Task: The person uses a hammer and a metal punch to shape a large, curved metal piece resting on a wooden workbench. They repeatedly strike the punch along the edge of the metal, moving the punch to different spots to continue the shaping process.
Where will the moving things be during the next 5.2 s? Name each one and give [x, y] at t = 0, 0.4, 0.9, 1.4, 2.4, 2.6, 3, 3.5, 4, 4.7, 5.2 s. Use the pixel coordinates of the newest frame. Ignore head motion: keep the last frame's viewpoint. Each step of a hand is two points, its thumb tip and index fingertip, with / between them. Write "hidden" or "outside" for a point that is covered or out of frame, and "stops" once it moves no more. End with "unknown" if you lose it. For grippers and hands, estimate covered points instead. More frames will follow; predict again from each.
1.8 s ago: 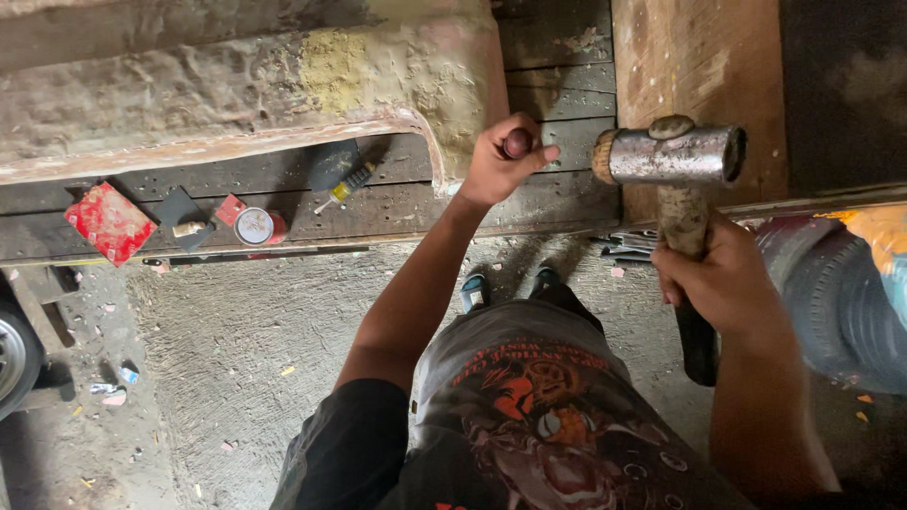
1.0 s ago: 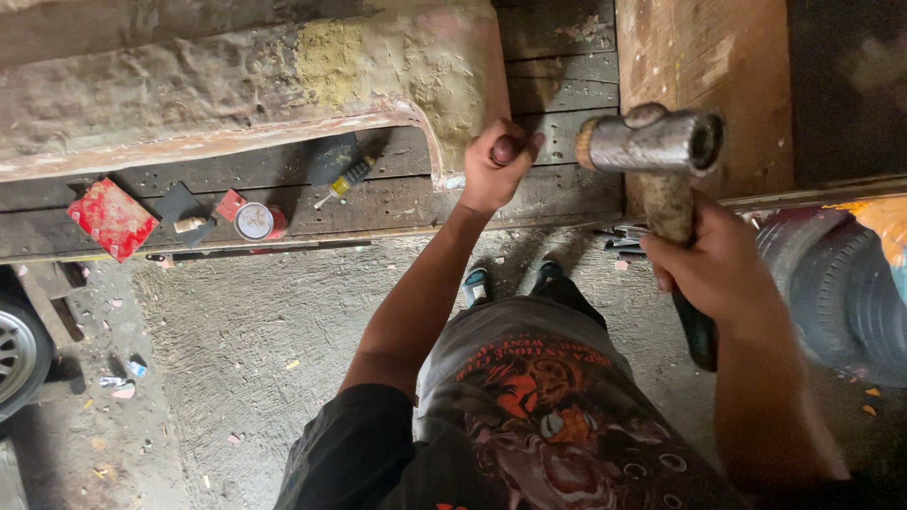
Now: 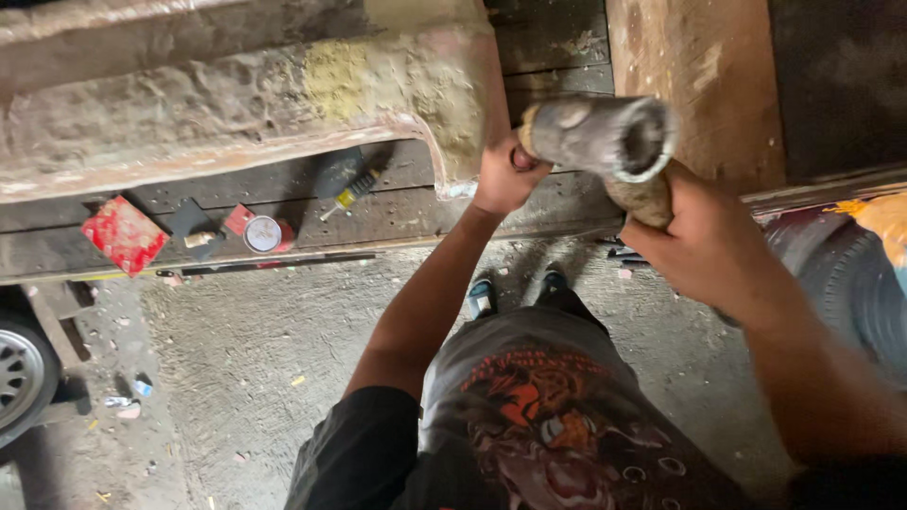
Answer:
metal-headed hammer with black grip: [635, 184] [631, 153] [629, 144] [600, 167] [626, 222] [614, 239] [608, 239] [610, 276] [585, 268] [564, 214] [567, 216]
metal punch with red handle: [522, 159] [524, 148] [520, 148] [521, 160] [454, 183] [438, 182] [427, 192] [411, 256] [406, 284] [392, 209] [396, 221]
left hand: [542, 159]/[534, 149] [548, 147]/[542, 136] [545, 151]/[530, 143] [547, 153]/[540, 138] [483, 167]/[469, 178] [473, 163]/[458, 174] [460, 175]/[444, 187] [434, 245]/[422, 255] [432, 274]/[421, 283] [409, 208]/[392, 202] [419, 221]/[401, 224]
right hand: [620, 214]/[626, 177] [620, 198]/[635, 173] [626, 203]/[631, 173] [616, 226]/[625, 192] [609, 254]/[614, 244] [600, 265]/[607, 260] [597, 264]/[602, 254] [619, 307]/[602, 283] [589, 293]/[587, 267] [547, 212]/[554, 194] [548, 220]/[571, 234]

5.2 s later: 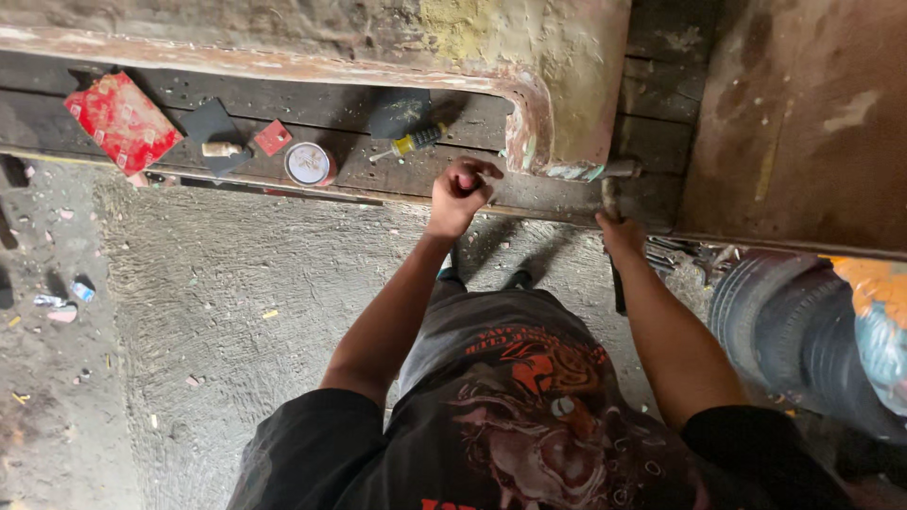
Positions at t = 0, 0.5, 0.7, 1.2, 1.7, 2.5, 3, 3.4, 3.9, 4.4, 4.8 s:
metal-headed hammer with black grip: [611, 210] [660, 207] [691, 223] [701, 238] [698, 265] [695, 273] [692, 275] [701, 275] [699, 279] [699, 282] [705, 284]
metal punch with red handle: [466, 181] [493, 179] [518, 180] [555, 135] [526, 210] [503, 206] [518, 233] [570, 238] [572, 236] [572, 228] [575, 211]
left hand: [490, 187]/[472, 186] [516, 164]/[499, 185] [540, 164]/[522, 184] [597, 130]/[577, 143] [557, 204]/[546, 207] [527, 207]/[519, 188] [527, 216]/[535, 219] [586, 250]/[586, 242] [592, 253]/[586, 242] [592, 243]/[583, 228] [591, 209]/[588, 190]
right hand: [593, 209]/[608, 228] [634, 225]/[637, 237] [659, 239]/[661, 242] [667, 251]/[677, 265] [669, 275]/[678, 280] [668, 285]/[674, 292] [664, 290]/[672, 295] [674, 291]/[682, 293] [672, 295]/[682, 298] stops

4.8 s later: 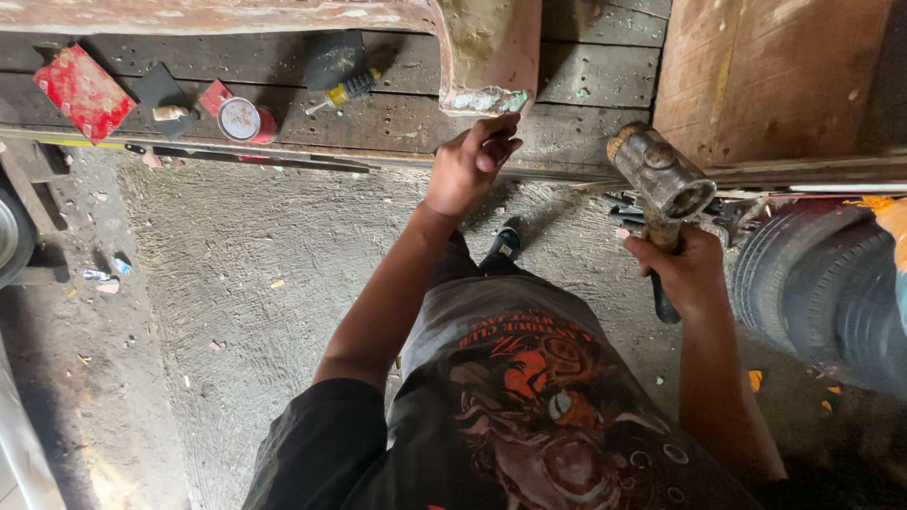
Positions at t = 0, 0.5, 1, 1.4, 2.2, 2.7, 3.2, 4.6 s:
metal-headed hammer with black grip: [663, 224] [694, 170] [664, 136] [668, 140] [569, 260] [568, 252] [558, 251] [584, 259]
metal punch with red handle: [497, 144] [500, 102] [512, 121] [505, 151] [511, 152] [505, 146] [507, 147] [512, 141]
left hand: [515, 141]/[508, 119] [524, 100]/[507, 95] [532, 123]/[533, 108] [527, 143]/[525, 124] [519, 166]/[526, 137] [518, 160]/[516, 137] [520, 156]/[517, 132] [523, 150]/[528, 126]
right hand: [630, 242]/[642, 246] [654, 200]/[667, 196] [642, 179]/[656, 165] [647, 187]/[659, 180] [581, 291]/[606, 252] [575, 291]/[599, 253] [568, 282]/[592, 239] [590, 279]/[606, 245]

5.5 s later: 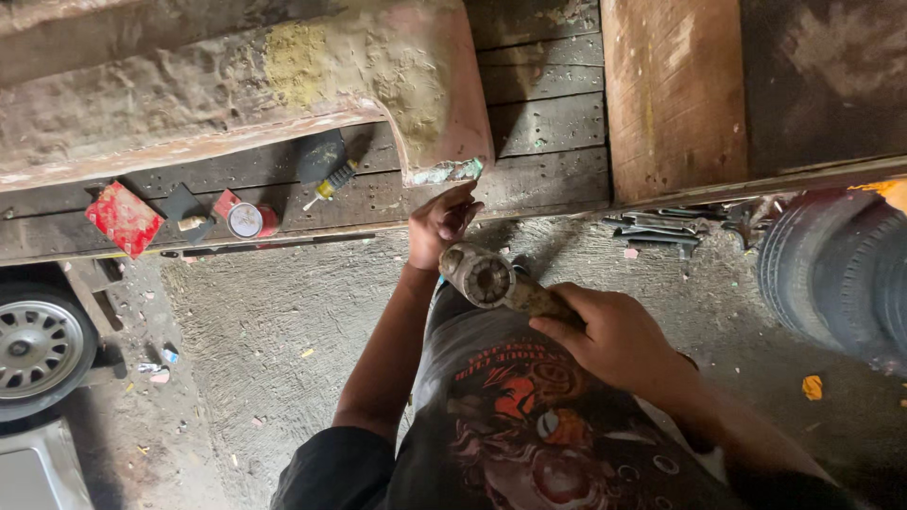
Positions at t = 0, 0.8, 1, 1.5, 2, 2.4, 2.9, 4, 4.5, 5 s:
metal-headed hammer with black grip: [524, 295] [533, 314] [540, 291] [579, 275] [644, 237] [645, 240] [651, 212] [653, 191] [637, 166] [625, 177]
metal punch with red handle: [458, 214] [452, 217] [454, 216] [454, 219] [455, 148] [487, 121] [521, 163] [495, 150] [521, 156] [508, 147]
left hand: [482, 201]/[464, 188] [468, 220]/[449, 210] [477, 210]/[456, 201] [485, 205]/[474, 193] [489, 132]/[475, 136] [519, 126]/[494, 127] [541, 172]/[541, 153] [518, 153]/[510, 144] [537, 165]/[534, 150] [532, 158]/[520, 144]
right hand: [536, 326]/[545, 305] [547, 342]/[553, 316] [555, 324]/[563, 310] [596, 310]/[598, 302] [653, 272]/[648, 276] [656, 275]/[650, 285] [658, 248]/[655, 260] [657, 229]/[649, 237] [635, 201]/[633, 203] [634, 217]/[630, 232]

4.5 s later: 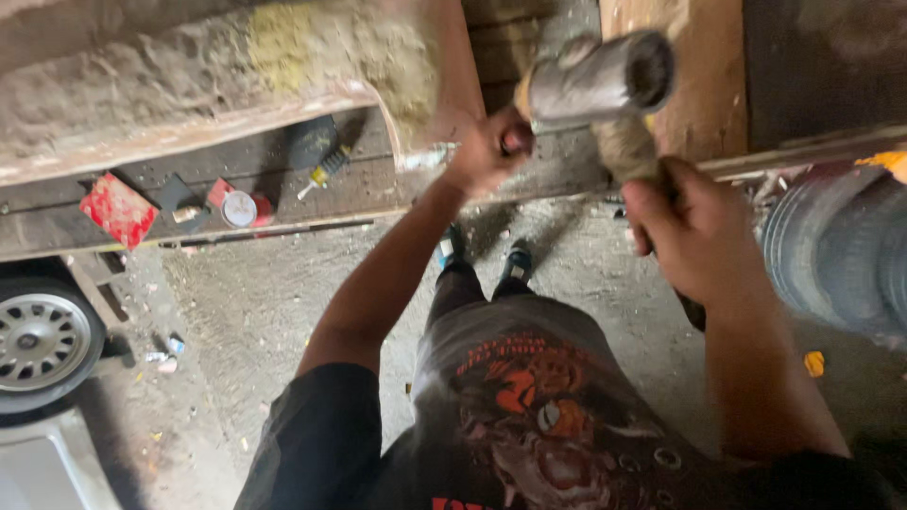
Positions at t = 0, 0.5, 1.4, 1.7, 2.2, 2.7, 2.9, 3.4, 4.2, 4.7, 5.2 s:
metal-headed hammer with black grip: [626, 146] [616, 158] [658, 198] [667, 292] [634, 261] [650, 261] [652, 272] [621, 241] [641, 167] [681, 178] [662, 196]
metal punch with red handle: [513, 139] [499, 130] [512, 204] [516, 198] [521, 186] [518, 187] [522, 183] [516, 177] [522, 161] [532, 190] [515, 183]
left hand: [530, 148]/[526, 133] [523, 141]/[512, 126] [550, 233]/[547, 215] [551, 222]/[545, 205] [561, 204]/[550, 191] [556, 205]/[544, 189] [553, 197]/[547, 179] [560, 192]/[547, 170] [560, 167]/[550, 144] [561, 194]/[554, 180] [551, 197]/[541, 179]
right hand: [624, 183]/[623, 184] [625, 199]/[621, 214] [661, 232]/[657, 249] [642, 290]/[636, 301] [625, 284]/[624, 290] [646, 281]/[636, 287] [643, 289]/[633, 292] [619, 273]/[621, 277] [642, 208]/[640, 217] [668, 199]/[667, 222] [668, 218]/[664, 234]

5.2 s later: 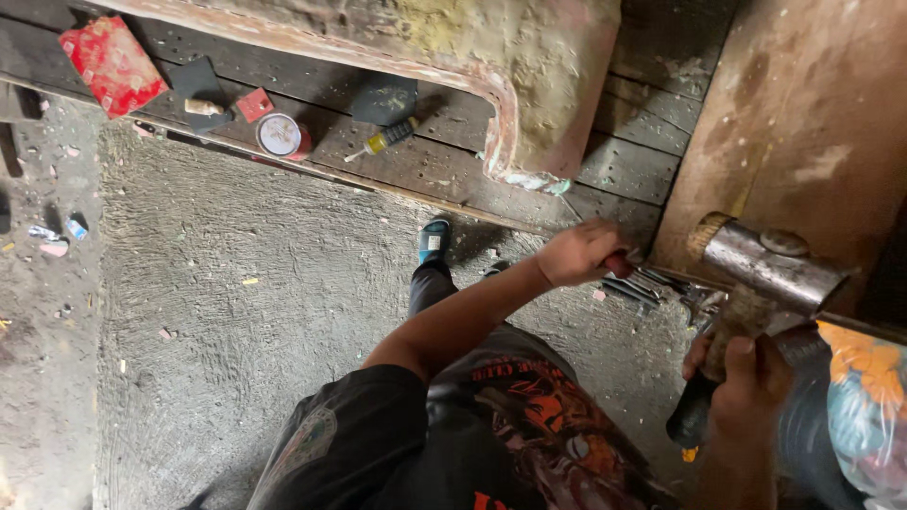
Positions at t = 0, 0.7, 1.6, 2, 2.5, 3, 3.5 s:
metal-headed hammer with black grip: [741, 315] [726, 339] [714, 341] [705, 339] [619, 334] [649, 343] [702, 357]
left hand: [621, 264]/[626, 247] [607, 276]/[617, 271] [605, 282]/[601, 273] [599, 271]/[604, 267] [602, 269]/[601, 257] [606, 261]/[603, 251] [629, 256]/[627, 248]
right hand: [745, 338]/[723, 345] [727, 365]/[698, 358] [714, 361]/[685, 356] [704, 362]/[678, 359] [636, 362]/[639, 350] [642, 361]/[667, 356] [674, 367]/[671, 356]

